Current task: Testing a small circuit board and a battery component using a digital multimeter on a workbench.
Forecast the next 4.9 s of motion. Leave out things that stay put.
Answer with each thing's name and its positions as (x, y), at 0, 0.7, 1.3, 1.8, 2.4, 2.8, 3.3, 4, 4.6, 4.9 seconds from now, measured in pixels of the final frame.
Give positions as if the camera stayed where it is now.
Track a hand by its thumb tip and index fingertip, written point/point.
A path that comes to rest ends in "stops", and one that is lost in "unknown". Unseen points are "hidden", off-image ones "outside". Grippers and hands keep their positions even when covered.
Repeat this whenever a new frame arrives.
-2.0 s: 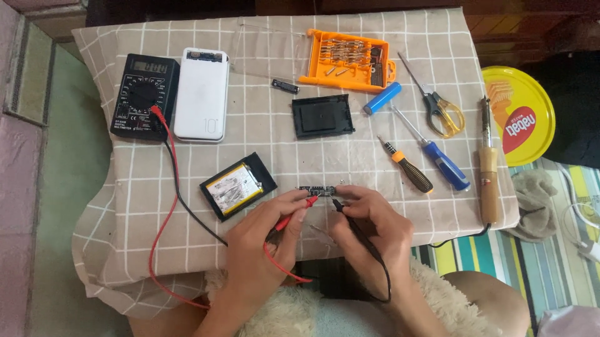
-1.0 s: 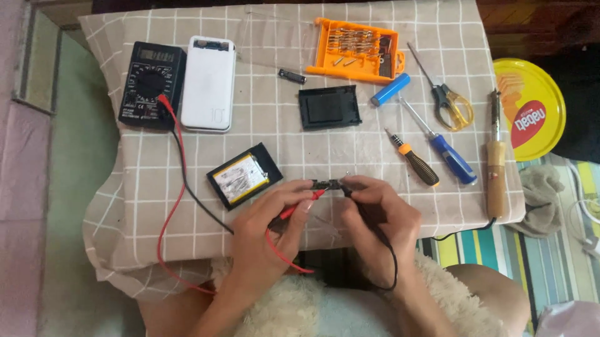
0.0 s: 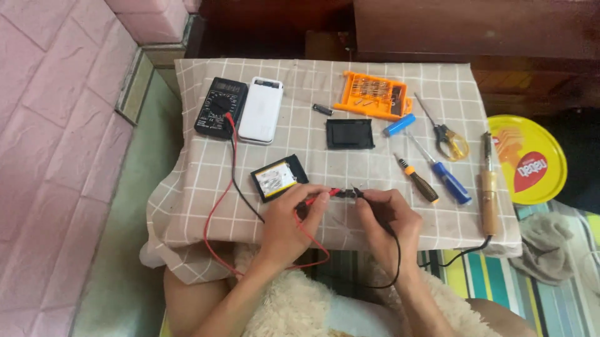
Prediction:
red multimeter probe: (317, 198) (313, 211) (325, 205) (325, 208) (328, 209) (312, 194) (319, 199) stops
black multimeter probe: (371, 208) (359, 215) (370, 213) (369, 215) (371, 214) (398, 197) (385, 214) (380, 210) (373, 211) (372, 211)
left hand: (325, 195)/(330, 192) (322, 206)/(330, 205) (299, 201)/(320, 182) (301, 202)/(323, 200) (325, 214)/(334, 199) (307, 190)/(320, 197) (320, 193)/(328, 201) stops
right hand: (362, 201)/(364, 198) (340, 215)/(339, 201) (352, 212)/(350, 203) (351, 215)/(349, 206) (350, 217)/(349, 206) (394, 195)/(395, 174) (373, 204)/(371, 194) (366, 203)/(362, 198) (360, 204)/(355, 198) (359, 204)/(353, 199)

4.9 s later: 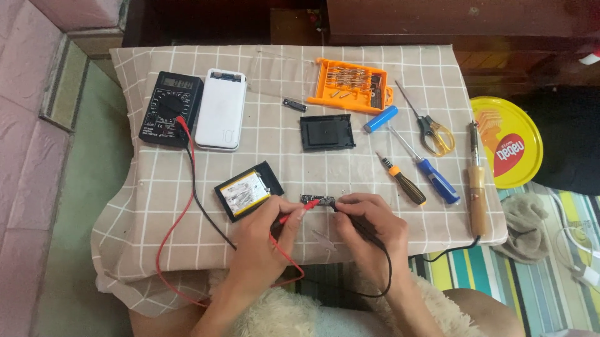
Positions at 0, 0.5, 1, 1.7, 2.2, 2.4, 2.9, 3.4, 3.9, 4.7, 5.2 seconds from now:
black multimeter probe: (356, 224) (358, 225) (366, 196) (360, 198) stops
right hand: (341, 217)/(335, 211) (340, 217)/(335, 210) (350, 192)/(344, 193) (345, 194)/(340, 196) stops

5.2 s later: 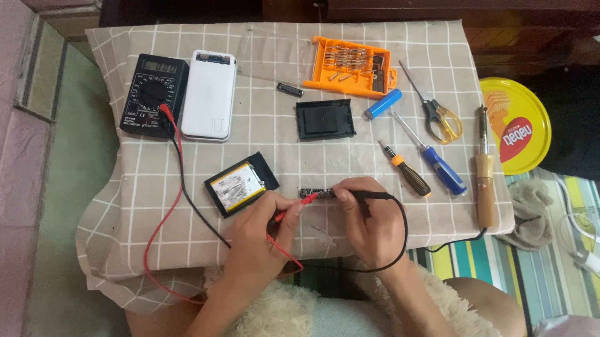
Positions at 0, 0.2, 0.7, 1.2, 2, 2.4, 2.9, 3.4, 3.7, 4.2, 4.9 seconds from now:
black multimeter probe: (358, 194) (359, 193) (358, 194) (359, 194) (358, 194) (359, 193) (359, 194) (359, 195) (363, 200) (355, 224) (362, 215)
right hand: (343, 190)/(337, 189) (344, 190)/(337, 189) (342, 191)/(337, 188) (343, 191)/(338, 189) (342, 190)/(337, 189) (344, 189)/(338, 189) (343, 191)/(338, 189) (345, 191)/(338, 189) (349, 195)/(341, 192) (337, 220)/(343, 216) (351, 210)/(353, 203)

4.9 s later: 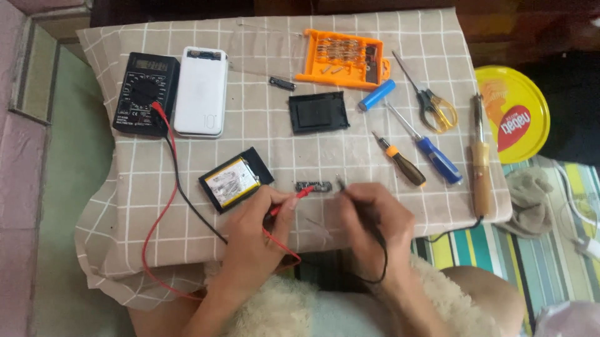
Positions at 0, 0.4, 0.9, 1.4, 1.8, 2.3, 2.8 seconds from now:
red multimeter probe: (291, 200) (277, 253) (308, 215) (309, 219) (312, 217) stops
black multimeter probe: (356, 206) (315, 184) (293, 187) (296, 190) (297, 189) (301, 188) (304, 190)
left hand: (292, 201)/(292, 209) (296, 223)/(300, 215) (293, 219)/(292, 230) (299, 222)/(293, 233) (302, 222)/(290, 237) (305, 221)/(296, 232) (310, 223)/(300, 233)
right hand: (345, 202)/(347, 194) (300, 215)/(308, 178) outside outside outside outside outside

